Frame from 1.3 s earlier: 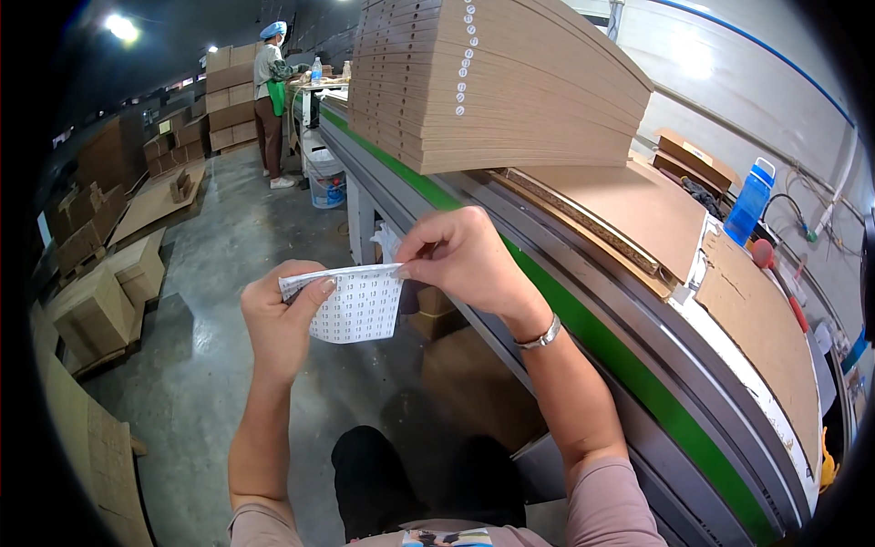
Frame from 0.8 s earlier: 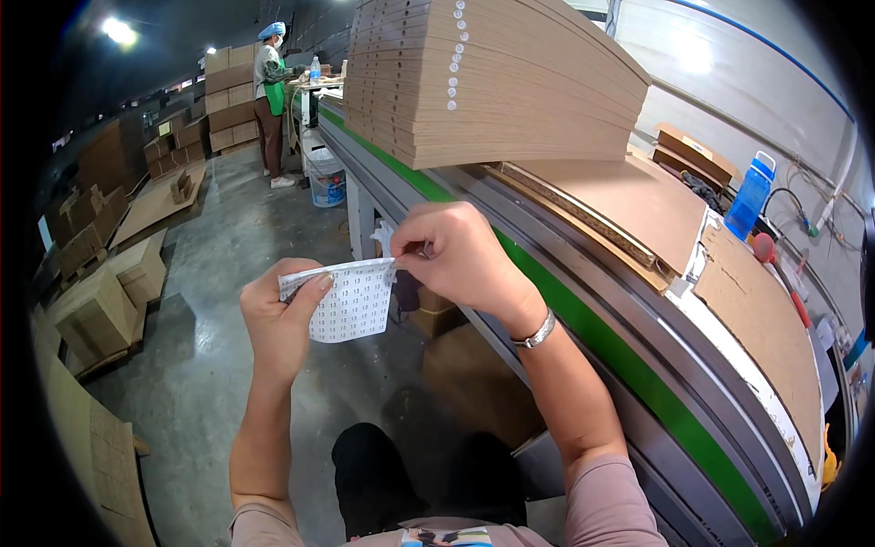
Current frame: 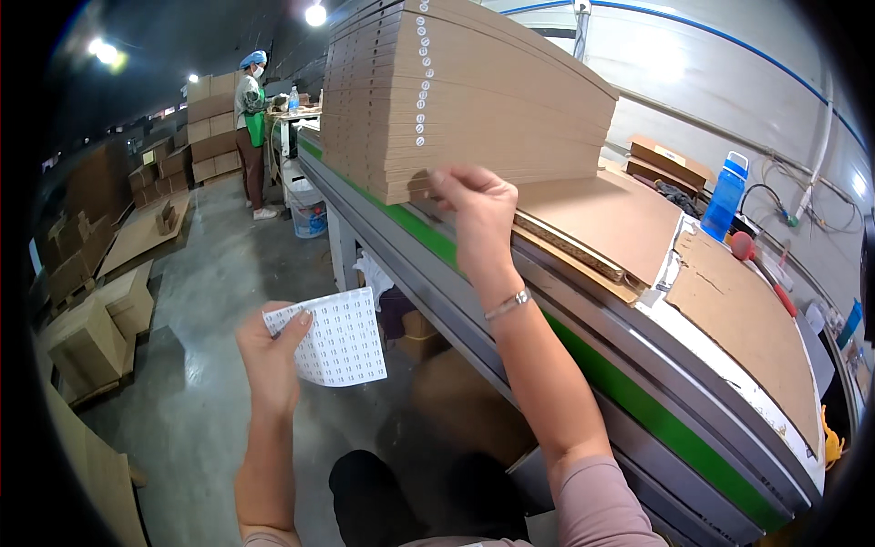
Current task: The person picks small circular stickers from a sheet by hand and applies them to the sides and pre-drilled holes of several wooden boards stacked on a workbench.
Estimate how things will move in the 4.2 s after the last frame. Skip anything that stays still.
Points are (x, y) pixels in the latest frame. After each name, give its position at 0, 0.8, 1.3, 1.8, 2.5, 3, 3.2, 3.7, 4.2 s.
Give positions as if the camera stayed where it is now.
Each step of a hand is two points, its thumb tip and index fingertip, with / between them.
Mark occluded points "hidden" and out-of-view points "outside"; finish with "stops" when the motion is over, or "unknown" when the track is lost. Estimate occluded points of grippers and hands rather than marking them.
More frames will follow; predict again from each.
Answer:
white sheet of numbered stickers: (338, 338) (346, 360) (347, 368) (350, 375) (361, 348) (362, 347) (359, 348) (358, 363) (366, 361)
left hand: (305, 314)/(304, 312) (316, 339)/(314, 339) (321, 345)/(320, 348) (323, 353)/(322, 355) (336, 329)/(334, 326) (333, 319)/(340, 318) (335, 318)/(342, 321) (334, 320)/(333, 338) (342, 317)/(343, 332)
right hand: (430, 174)/(431, 174) (421, 153)/(423, 153) (422, 154)/(422, 155) (425, 149)/(428, 153) (370, 294)/(352, 268) (358, 311)/(350, 302) (357, 308)/(352, 301) (360, 310)/(356, 303) (371, 310)/(371, 303)

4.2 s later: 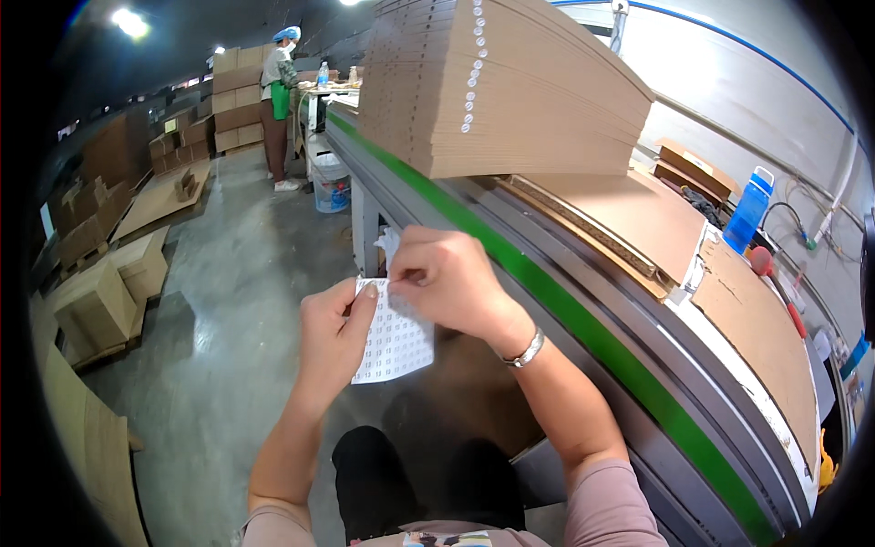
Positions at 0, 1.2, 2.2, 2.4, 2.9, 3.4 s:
white sheet of numbered stickers: (392, 335) (388, 351) (377, 338) (377, 347) (384, 343) (390, 360)
left hand: (371, 288)/(371, 304) (355, 313)/(364, 326) (341, 302)/(345, 320) (339, 304)/(345, 325) (339, 299)/(353, 319) (344, 315)/(354, 339)
right hand: (402, 284)/(403, 276) (467, 139)/(466, 143) (369, 296)/(360, 283) (365, 298)/(359, 290) (425, 204)/(426, 199) (470, 148)/(469, 153)

